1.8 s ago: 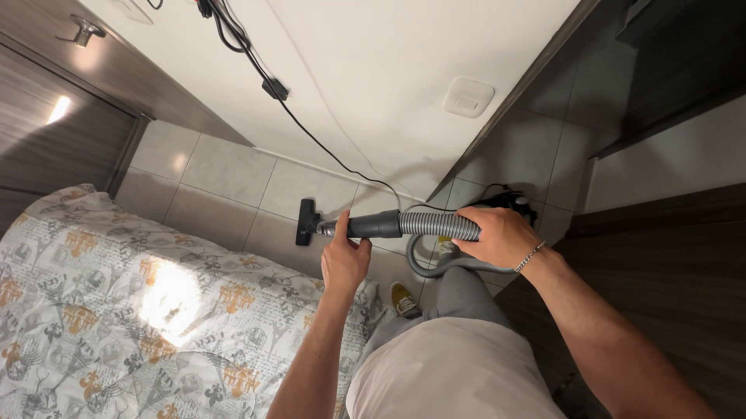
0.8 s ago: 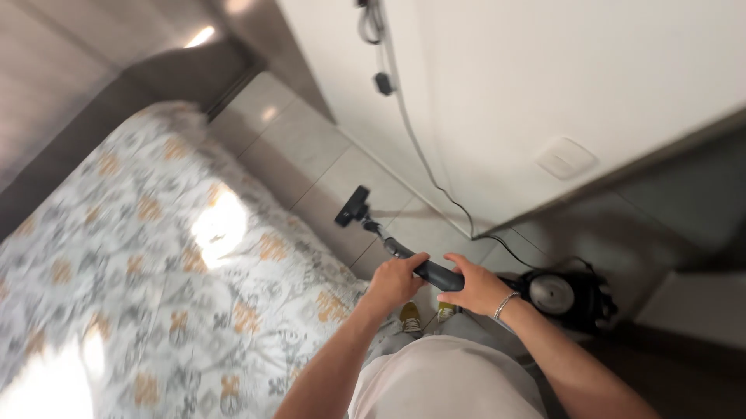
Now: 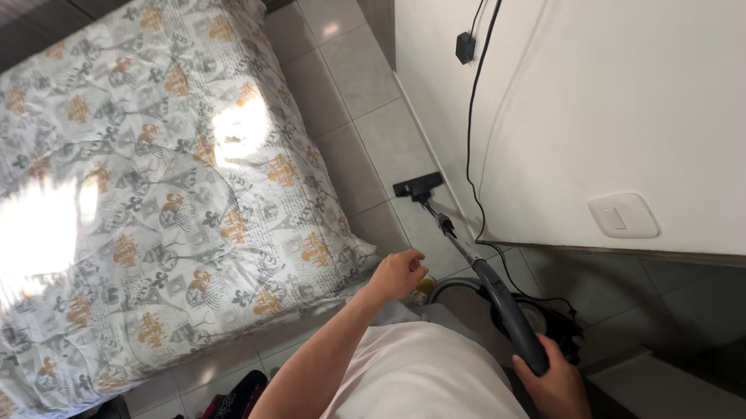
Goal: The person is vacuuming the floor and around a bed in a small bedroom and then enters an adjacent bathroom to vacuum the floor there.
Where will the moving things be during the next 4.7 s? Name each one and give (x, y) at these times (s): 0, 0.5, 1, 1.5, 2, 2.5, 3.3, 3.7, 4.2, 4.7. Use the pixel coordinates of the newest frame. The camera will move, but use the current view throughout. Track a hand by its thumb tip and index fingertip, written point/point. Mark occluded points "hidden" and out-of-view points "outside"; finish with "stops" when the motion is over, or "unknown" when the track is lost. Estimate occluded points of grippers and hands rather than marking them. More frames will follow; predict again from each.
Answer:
vacuum cleaner wand with black floor nozzle and grey hose: (466, 254) (424, 188) (382, 111) (403, 156) (457, 233) (472, 262) (372, 149) (360, 153) (404, 233) (427, 261)
left hand: (424, 270)/(421, 259) (400, 245)/(399, 236) (348, 224)/(347, 218) (366, 233)/(364, 226) (422, 260)/(418, 252) (444, 262)/(440, 254) (339, 257)/(339, 252) (322, 252)/(324, 248) (361, 259)/(360, 254) (379, 273)/(377, 267)
right hand: (515, 354)/(536, 334) (457, 263)/(467, 223) (409, 169)/(421, 136) (436, 223)/(446, 188) (499, 319)/(508, 279) (529, 349)/(529, 306) (409, 214)/(411, 177) (400, 219)/(403, 183) (456, 322)/(461, 277) (489, 357)/(488, 308)

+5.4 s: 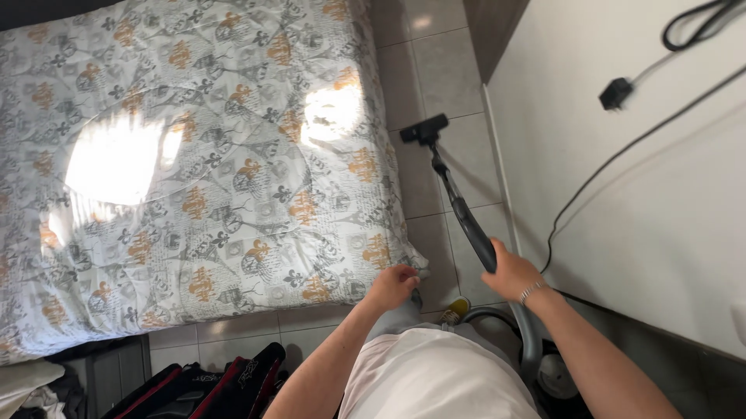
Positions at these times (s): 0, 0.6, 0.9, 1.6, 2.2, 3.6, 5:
vacuum cleaner wand with black floor nozzle and grey hose: (453, 196) (448, 194) (477, 241) (500, 284) (435, 190) (458, 234) (466, 254)
left hand: (416, 279)/(412, 272) (402, 276)/(400, 271) (429, 281)/(424, 275) (453, 292)/(447, 284) (466, 252)/(436, 229) (483, 305)/(493, 285) (446, 276)/(444, 270)
right hand: (489, 277)/(495, 239) (480, 275)/(488, 241) (519, 341)/(528, 304) (558, 403)/(559, 355) (455, 263)/(462, 231) (494, 334)/(498, 292) (512, 349)/(529, 348)

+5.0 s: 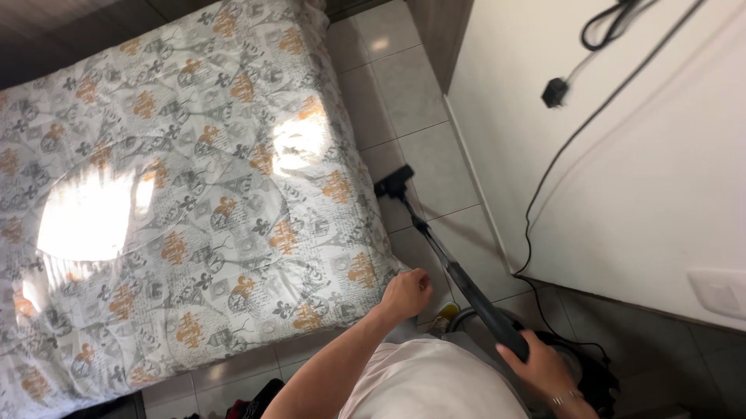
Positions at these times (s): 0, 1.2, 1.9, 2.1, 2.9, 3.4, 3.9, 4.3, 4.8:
vacuum cleaner wand with black floor nozzle and grey hose: (446, 261) (407, 165) (487, 241) (508, 271) (478, 215) (443, 142) (411, 64) (420, 67) (472, 167)
left hand: (428, 285)/(426, 279) (387, 275)/(388, 271) (422, 274)/(421, 270) (452, 279)/(451, 274) (443, 268)/(441, 264) (417, 200)/(416, 197) (386, 140)/(385, 139) (394, 142)/(394, 140) (429, 154)/(427, 153)
right hand: (502, 348)/(519, 344) (429, 221)/(446, 206) (528, 316)/(546, 308) (549, 356)/(571, 340) (508, 281)/(528, 253) (470, 204)/(489, 178) (431, 114)/(448, 99) (441, 117)/(459, 102) (505, 230)/(523, 210)

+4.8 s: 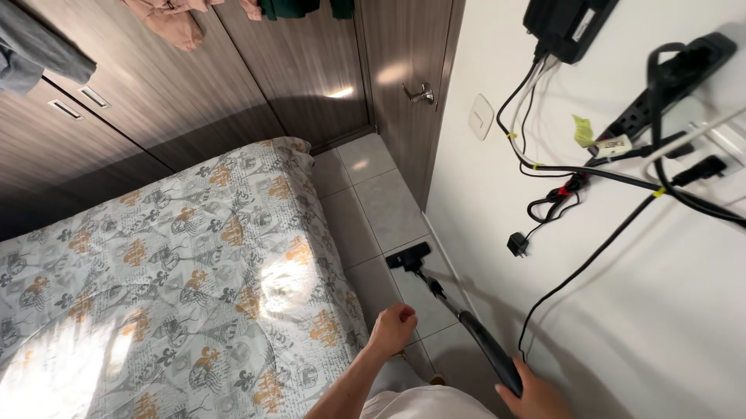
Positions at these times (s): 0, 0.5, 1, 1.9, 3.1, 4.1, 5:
vacuum cleaner wand with black floor nozzle and grey hose: (457, 311) (443, 283) (383, 196) (372, 168) (413, 210) (394, 188) (413, 217)
left hand: (413, 317)/(411, 313) (412, 285)/(411, 282) (345, 239)/(346, 238) (326, 237)/(329, 237) (361, 239)/(362, 239) (337, 240)/(339, 240) (367, 245)/(368, 246)
right hand: (501, 385)/(516, 357) (478, 352)/(483, 312) (404, 238)/(409, 209) (395, 207)/(401, 183) (442, 262)/(453, 235) (422, 237)/(429, 210) (441, 272)/(450, 244)

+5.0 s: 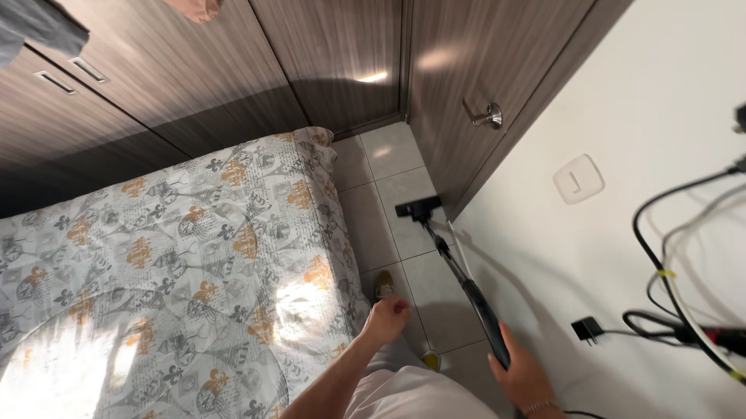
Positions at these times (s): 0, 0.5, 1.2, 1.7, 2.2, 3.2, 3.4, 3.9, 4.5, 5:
vacuum cleaner wand with black floor nozzle and grey hose: (462, 278) (417, 178) (391, 136) (434, 215) (427, 207) (391, 144) (404, 168) (443, 237) (403, 173) (378, 142)
left hand: (406, 311)/(405, 307) (362, 219)/(365, 220) (335, 189)/(341, 191) (364, 190)/(367, 192) (363, 198)/(367, 201) (332, 194)/(338, 197) (343, 196)/(349, 200) (378, 201)/(382, 204) (363, 197)/(367, 199) (333, 191)/(337, 194)
right hand: (492, 357)/(505, 322) (437, 235)/(450, 206) (414, 189)/(425, 161) (473, 277)/(481, 245) (466, 275)/(473, 247) (414, 201)/(423, 170) (432, 228)/(441, 196) (491, 313)/(495, 280) (432, 238)/(439, 206) (398, 192)/(404, 163)

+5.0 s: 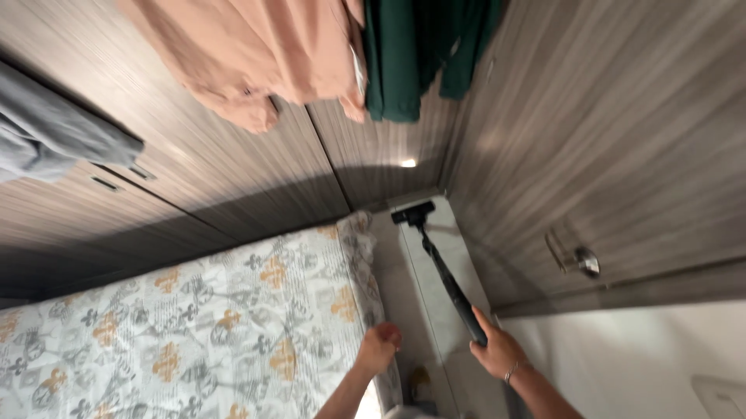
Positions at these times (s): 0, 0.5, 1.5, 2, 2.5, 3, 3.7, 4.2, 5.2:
vacuum cleaner wand with black floor nozzle and grey hose: (445, 274) (457, 292) (481, 327) (434, 268) (443, 284) (501, 377) outside (456, 347) (409, 288)
left hand: (395, 335)/(399, 336) (404, 332)/(408, 332) (429, 347)/(431, 346) (399, 338)/(405, 340) (406, 345)/(410, 343) (463, 399)/(462, 395) outside outside/(473, 402) (426, 315)/(395, 291)
right hand: (473, 343)/(477, 304) (497, 378)/(500, 334) outside/(530, 369) (459, 338)/(462, 297) (474, 364)/(477, 322) outside outside outside/(503, 377) outside/(447, 418)

